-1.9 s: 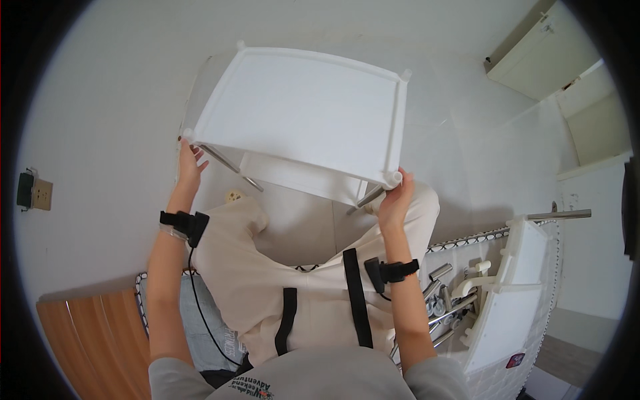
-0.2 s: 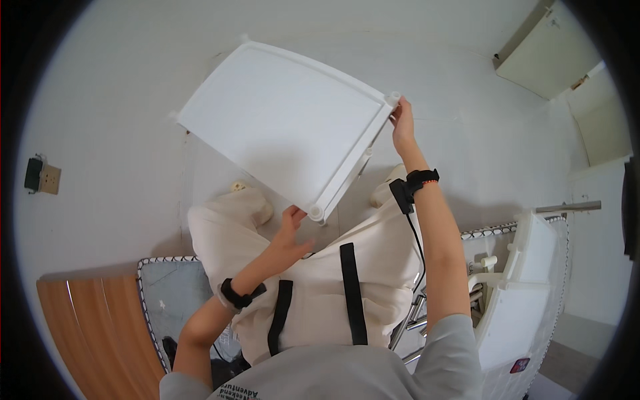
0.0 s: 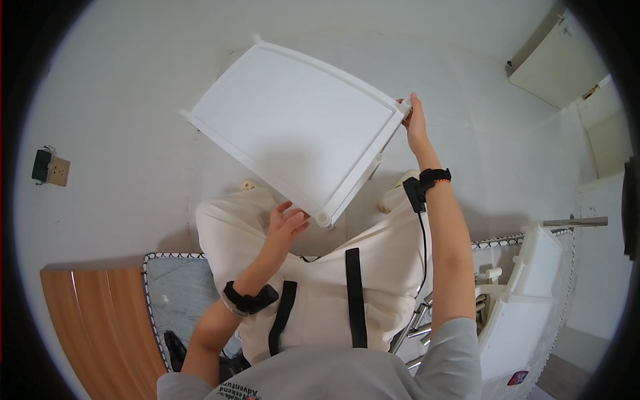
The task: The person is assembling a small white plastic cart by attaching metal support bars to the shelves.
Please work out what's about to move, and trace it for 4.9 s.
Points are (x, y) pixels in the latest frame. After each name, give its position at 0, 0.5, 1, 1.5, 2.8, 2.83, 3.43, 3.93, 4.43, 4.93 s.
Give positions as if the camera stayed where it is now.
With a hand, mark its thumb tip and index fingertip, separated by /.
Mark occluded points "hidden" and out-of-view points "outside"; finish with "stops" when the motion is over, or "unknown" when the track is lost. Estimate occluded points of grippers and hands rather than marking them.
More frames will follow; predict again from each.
white plastic cart with metal legs: (295, 122) (295, 133) (295, 133) (303, 100) (315, 130) (315, 130) (319, 135) (315, 142) (314, 131) (311, 120)
left hand: (306, 217)/(295, 203) (298, 224)/(294, 206) (270, 226)/(272, 204) (244, 163)/(252, 157) (256, 144)/(240, 140) (257, 144)/(240, 140) (259, 146)/(239, 139) (258, 143)/(230, 143) (257, 141)/(243, 139) (260, 142)/(243, 139)
right hand: (413, 95)/(399, 99) (398, 110)/(386, 117) (396, 125)/(380, 125) (393, 129)/(383, 127) (411, 137)/(393, 141) (410, 136)/(392, 141) (398, 99)/(398, 109) (370, 126)/(402, 116) (373, 120)/(402, 114) (367, 114)/(402, 101)

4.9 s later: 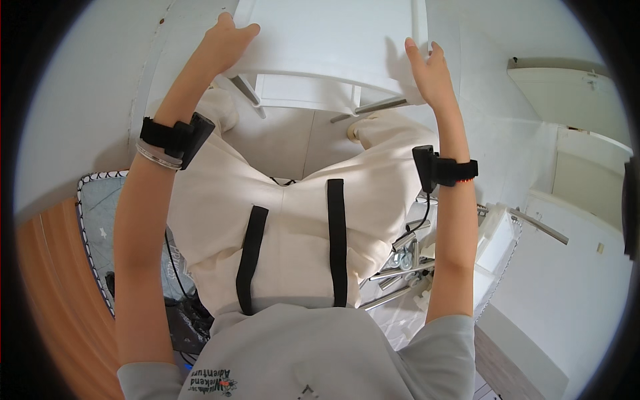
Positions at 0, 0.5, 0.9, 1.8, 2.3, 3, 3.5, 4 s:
white plastic cart with metal legs: (332, 22) (331, 35) (333, 16) (332, 8) (328, 15) outside (358, 6) (361, 17)
left hand: (255, 29)/(228, 24) (253, 32)/(239, 39) (248, 48)/(228, 53) (246, 47)/(231, 51) (237, 52)/(226, 55) (248, 43)/(235, 40) (252, 17)/(254, 12) outside
right hand: (406, 42)/(437, 46) (403, 53)/(416, 66) (405, 62)/(414, 80) (408, 58)/(415, 73) (400, 66)/(410, 80) (394, 65)/(406, 69) (372, 90)/(388, 92) (349, 100)/(358, 100)

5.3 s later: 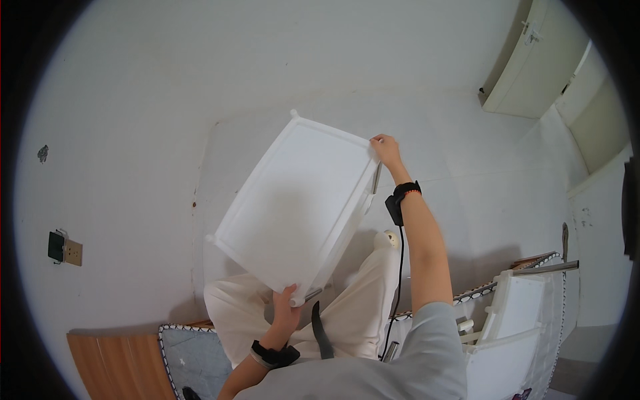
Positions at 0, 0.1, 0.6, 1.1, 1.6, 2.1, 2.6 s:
white plastic cart with metal legs: (296, 200) (296, 200) (299, 179) (282, 200) (285, 210) stops
left hand: (293, 287)/(289, 279) (289, 289)/(284, 278) (238, 250)/(243, 240) (212, 242)/(213, 228) (220, 219)/(214, 216) stops
right hand: (371, 141)/(374, 140) (372, 141)/(374, 141) (400, 158)/(401, 157) (364, 232)/(378, 220) (380, 221)/(384, 210) (385, 222)/(384, 208) (391, 214)/(389, 205)

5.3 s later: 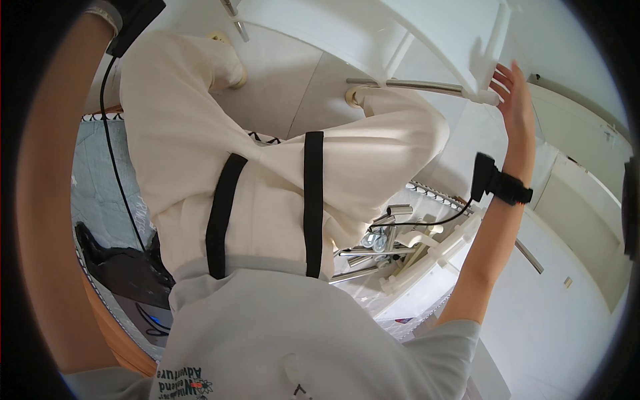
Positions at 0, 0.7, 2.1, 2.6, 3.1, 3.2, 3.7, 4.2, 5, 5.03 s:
white plastic cart with metal legs: (390, 22) outside outside outside outside stops
right hand: (515, 67)/(497, 69) (490, 61)/(484, 73) (455, 64)/(455, 69) (458, 62)/(451, 68) (462, 67)/(457, 75) (463, 67)/(458, 75) (467, 67)/(458, 74) (466, 76)/(455, 82) (473, 62)/(462, 69) (473, 63)/(462, 70)

